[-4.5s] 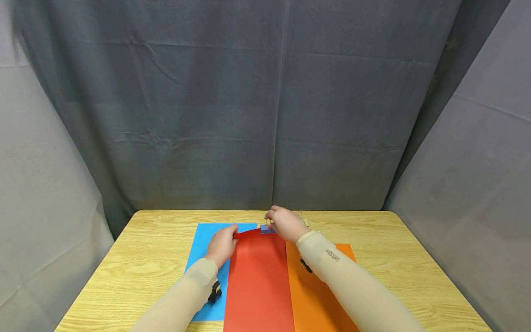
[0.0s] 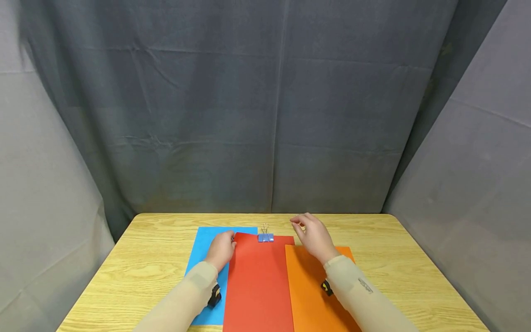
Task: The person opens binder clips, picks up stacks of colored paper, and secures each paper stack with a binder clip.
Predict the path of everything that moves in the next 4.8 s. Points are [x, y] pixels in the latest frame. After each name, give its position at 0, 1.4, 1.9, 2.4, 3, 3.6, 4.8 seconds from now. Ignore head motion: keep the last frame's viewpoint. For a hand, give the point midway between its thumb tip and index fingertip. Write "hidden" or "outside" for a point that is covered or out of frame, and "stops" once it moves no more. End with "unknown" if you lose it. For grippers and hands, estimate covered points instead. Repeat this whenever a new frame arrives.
right hand: [298, 222] [314, 226] [315, 227] [316, 227] [316, 227] [316, 226] [310, 230]

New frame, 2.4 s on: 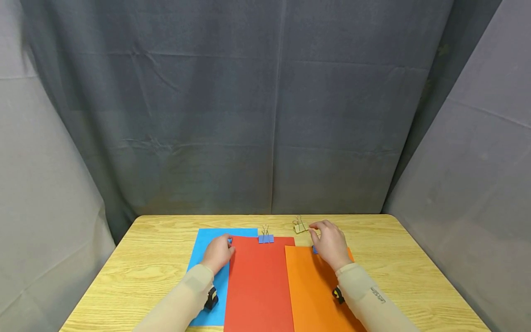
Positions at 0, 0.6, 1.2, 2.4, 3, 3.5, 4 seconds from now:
right hand: [316, 228] [316, 228] [316, 227] [310, 230] [304, 229] [303, 227] [301, 226]

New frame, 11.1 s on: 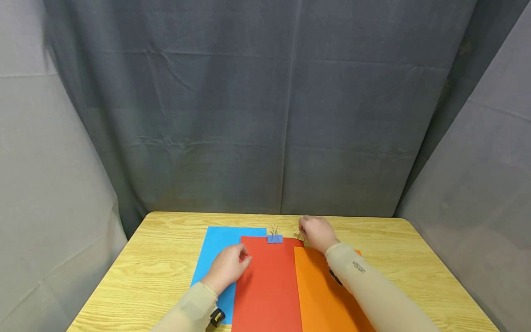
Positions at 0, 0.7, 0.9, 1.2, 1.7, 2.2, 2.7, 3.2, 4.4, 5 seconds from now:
right hand: [310, 228] [308, 236] [308, 238] [308, 240] [306, 232] [308, 233] [309, 233] [310, 234] [311, 228] [309, 225]

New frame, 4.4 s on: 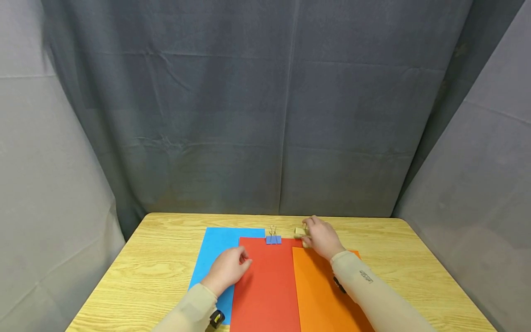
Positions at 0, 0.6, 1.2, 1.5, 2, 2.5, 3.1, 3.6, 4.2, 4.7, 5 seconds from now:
left hand: [258, 259] [258, 259] [258, 259] [258, 259] [255, 258] [251, 255] [245, 251] [227, 245] [218, 237] stops

